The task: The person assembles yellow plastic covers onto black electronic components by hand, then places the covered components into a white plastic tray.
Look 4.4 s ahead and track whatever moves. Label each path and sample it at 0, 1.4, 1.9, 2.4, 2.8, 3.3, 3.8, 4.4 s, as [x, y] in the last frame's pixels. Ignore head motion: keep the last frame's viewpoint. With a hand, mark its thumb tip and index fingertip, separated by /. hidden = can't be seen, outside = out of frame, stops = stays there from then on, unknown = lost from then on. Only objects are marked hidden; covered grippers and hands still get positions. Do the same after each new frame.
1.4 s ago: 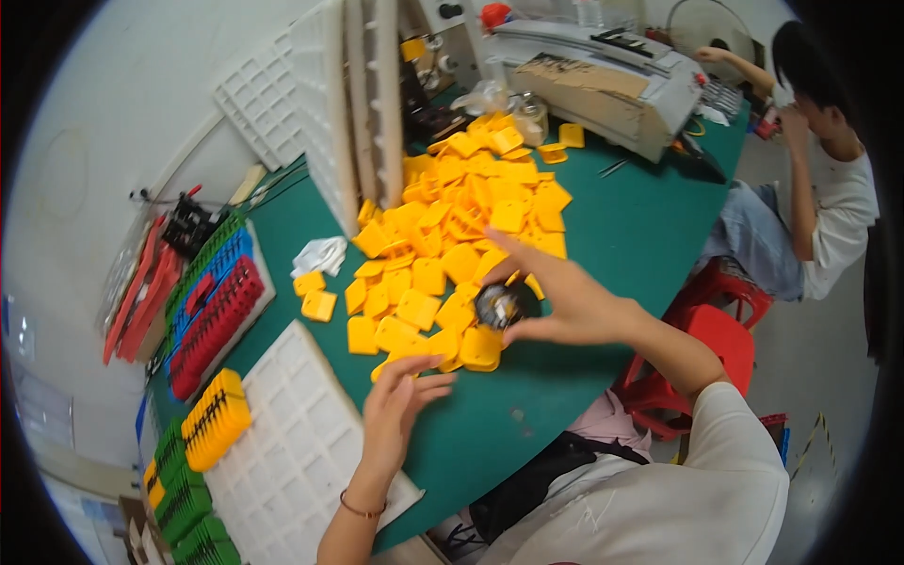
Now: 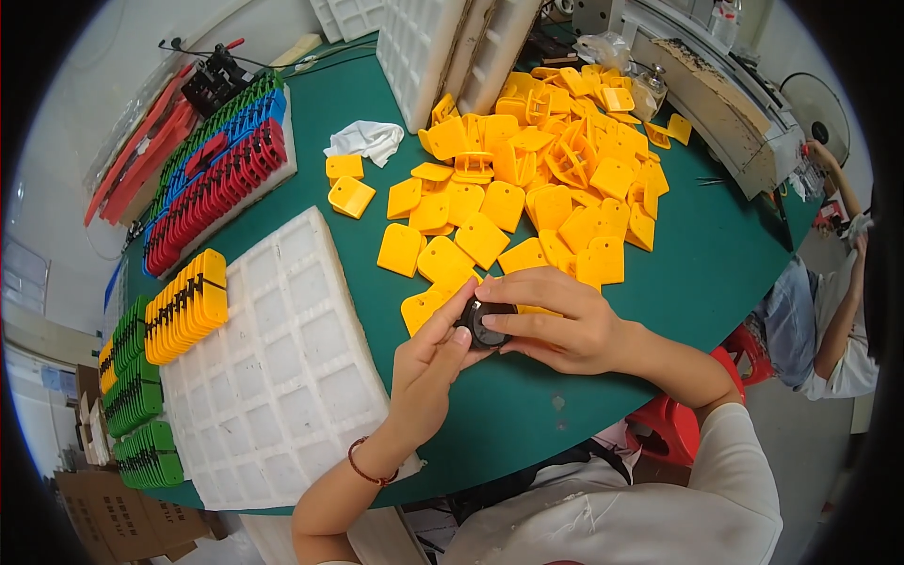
black round electronic component: [487, 322] [491, 327] [493, 331] [508, 356] [509, 365] [512, 365] [500, 352] [501, 365]
left hand: [461, 329]/[472, 282] [473, 340]/[472, 289] [489, 355]/[473, 318] [491, 370]/[492, 339] [490, 378]/[494, 356] [497, 379]/[497, 358] [510, 368]/[492, 334] [500, 377]/[474, 374]
right hand: [510, 348]/[495, 323] [511, 355]/[496, 329] [509, 354]/[507, 311] [520, 366]/[521, 338] [523, 375]/[526, 354] [525, 373]/[525, 354] [511, 375]/[507, 314] [520, 370]/[509, 350]

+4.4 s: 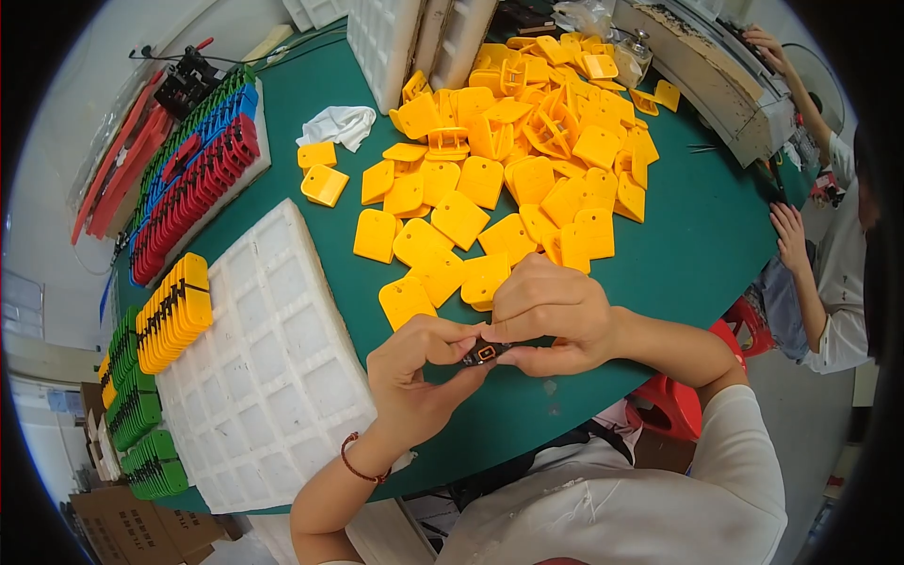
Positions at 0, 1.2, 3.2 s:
black round electronic component: [484, 352] [427, 296] [437, 292]
yellow plastic cover: [484, 280] [518, 253] [435, 337]
yellow plastic cover: [526, 301] [526, 301] [517, 255]
left hand: [486, 364]/[457, 363] [438, 312]/[409, 289] [422, 292]/[417, 274]
right hand: [505, 357]/[491, 337] [543, 259]/[520, 227] [509, 283]/[524, 246]

